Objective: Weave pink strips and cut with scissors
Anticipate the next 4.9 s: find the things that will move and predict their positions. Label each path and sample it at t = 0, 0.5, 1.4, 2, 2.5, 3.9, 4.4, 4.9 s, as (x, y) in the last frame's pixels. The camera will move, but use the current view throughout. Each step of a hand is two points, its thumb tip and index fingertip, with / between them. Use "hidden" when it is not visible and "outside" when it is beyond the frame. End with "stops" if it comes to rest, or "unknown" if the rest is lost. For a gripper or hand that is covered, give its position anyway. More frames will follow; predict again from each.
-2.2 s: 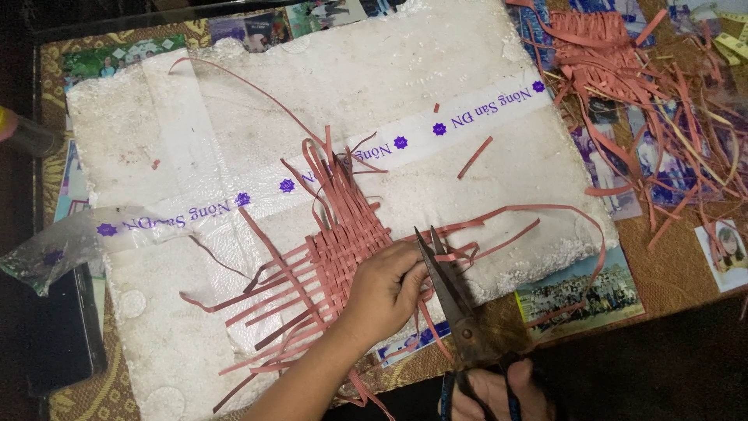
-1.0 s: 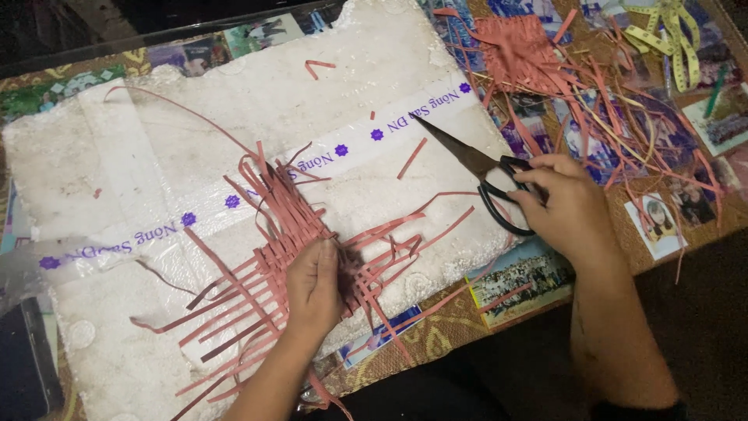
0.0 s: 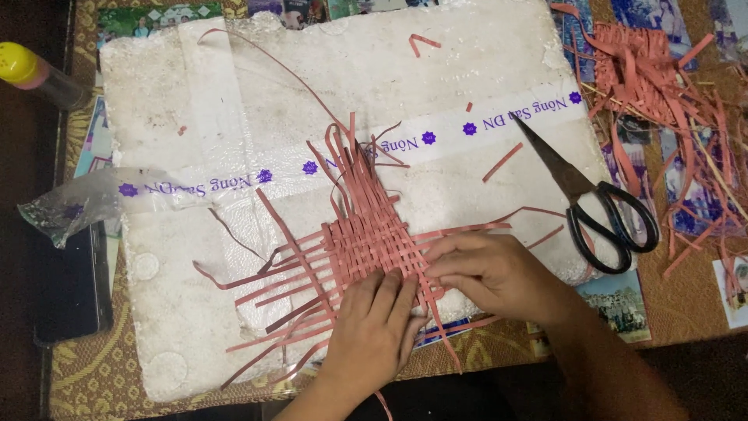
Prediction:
left hand: (426, 316)/(414, 279) (426, 319)/(412, 277) (433, 319)/(420, 281) (436, 315)/(418, 281) (436, 315)/(418, 283) (435, 315)/(419, 286) (432, 319)/(415, 290) (406, 306)/(408, 284)
right hand: (437, 278)/(427, 275) (413, 265)/(412, 265) (436, 258)/(429, 265) (439, 264)/(431, 264) (454, 267)/(431, 263) (435, 262)/(433, 268) (426, 264)/(422, 269) (425, 269)/(419, 264)

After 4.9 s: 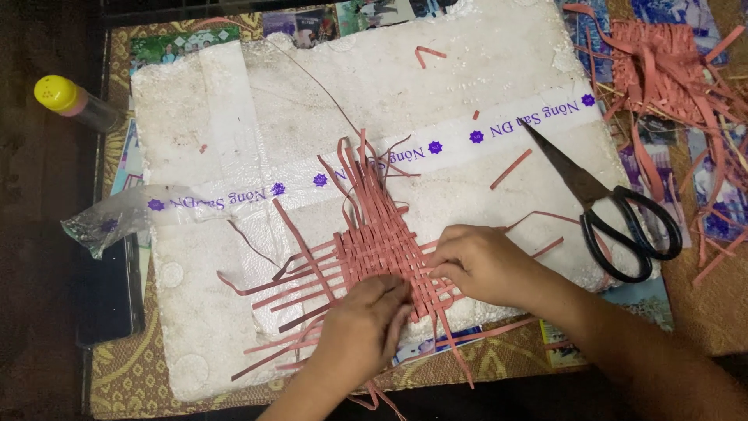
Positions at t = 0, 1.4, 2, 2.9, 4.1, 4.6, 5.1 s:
left hand: (411, 309)/(413, 288) (398, 276)/(393, 275) (405, 282)/(405, 271) (406, 273)/(394, 268) (396, 265)/(389, 268) (398, 273)/(386, 277) (381, 268)/(385, 274)
right hand: (432, 272)/(426, 268) (442, 274)/(434, 271) (437, 267)/(436, 268) (426, 264)/(432, 267) (431, 255)/(426, 253) (430, 260)/(424, 255) (431, 269)/(427, 263)

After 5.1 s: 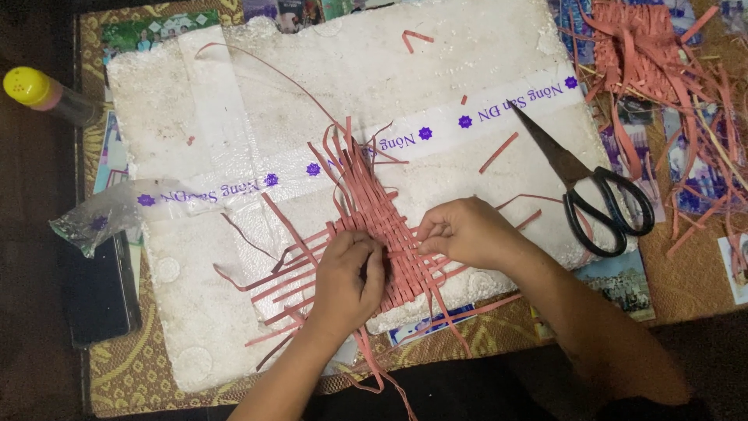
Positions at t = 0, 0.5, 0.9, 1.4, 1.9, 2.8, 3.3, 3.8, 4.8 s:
pink woven strip mat: (378, 250) (382, 251) (381, 253) (383, 255) (393, 256) (397, 254) (397, 253) (392, 253) (381, 258)
left hand: (377, 252)/(380, 258) (399, 257)/(387, 263) (402, 257)/(388, 269) (408, 265)/(388, 277) (424, 270)/(400, 279) (413, 269)/(401, 286) (403, 270)/(397, 286) (412, 266)/(400, 279) (390, 257)/(395, 268)
right hand: (426, 251)/(422, 245) (429, 250)/(423, 243) (426, 252)/(423, 245) (430, 251)/(422, 246) (432, 278)/(438, 246) (436, 276)/(433, 251) (435, 275)/(438, 247) (434, 272)/(430, 250) (405, 274)/(397, 274)

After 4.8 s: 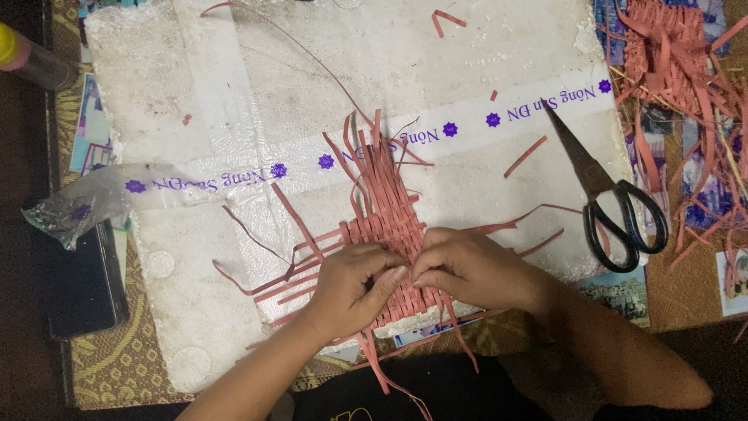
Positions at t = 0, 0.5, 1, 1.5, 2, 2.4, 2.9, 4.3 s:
pink woven strip mat: (392, 261) (393, 261) (405, 242) (411, 200) (414, 213) (413, 207) (404, 211) (406, 237)
left hand: (405, 264)/(407, 274) (402, 261)/(402, 274) (428, 307)/(423, 295) (432, 299)/(411, 290) (423, 243)/(415, 207) (411, 235)/(400, 206) (405, 238)/(403, 249) (402, 259)/(396, 228)
right hand: (415, 279)/(406, 277) (421, 273)/(425, 280) (432, 245)/(425, 252) (441, 221)/(438, 226) (433, 245)/(430, 239) (435, 257)/(441, 252) (443, 230)/(455, 244) (455, 248)/(473, 259)

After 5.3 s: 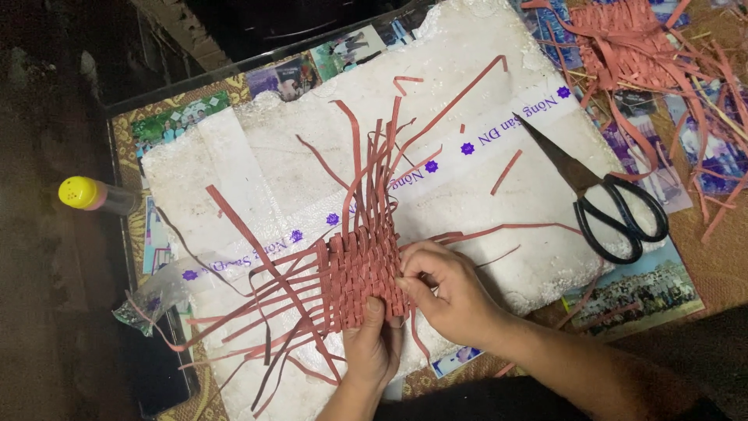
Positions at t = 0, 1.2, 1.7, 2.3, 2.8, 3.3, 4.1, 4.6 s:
pink woven strip mat: (362, 277) (367, 277) (365, 273) (367, 278) (369, 281) (364, 275) (379, 274) (396, 274)
left hand: (378, 299)/(371, 270) (381, 297)/(370, 268) (372, 291)/(378, 278) (378, 297)/(379, 276) (379, 303)/(369, 268) (361, 297)/(374, 267) (416, 309)/(401, 287) (420, 310)/(397, 280)
right hand: (401, 279)/(411, 288) (394, 280)/(400, 284) (405, 294)/(399, 283) (402, 288)/(402, 288) (401, 301)/(406, 294) (383, 297)/(358, 292) (394, 290)/(411, 288) (386, 295)/(389, 295)

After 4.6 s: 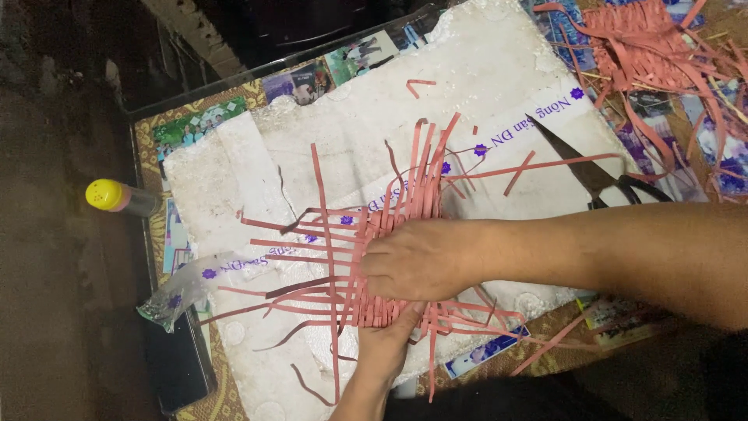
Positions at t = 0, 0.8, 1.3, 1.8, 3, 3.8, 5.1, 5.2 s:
pink woven strip mat: (395, 267) (377, 265) (379, 263) (384, 267) (389, 257) stops
left hand: (419, 303)/(397, 274) (408, 294)/(397, 271) (406, 294)/(390, 266) (405, 291)/(397, 267) (388, 283)/(391, 256) (393, 286)/(391, 256) (393, 287)/(387, 258) (388, 285)/(396, 266)
right hand: (385, 286)/(388, 286) (397, 281)/(376, 269) (396, 284)/(374, 268) (409, 284)/(399, 282) (405, 264)/(415, 271) (404, 268)/(410, 266) (403, 271)/(430, 259) (408, 263)/(419, 256)

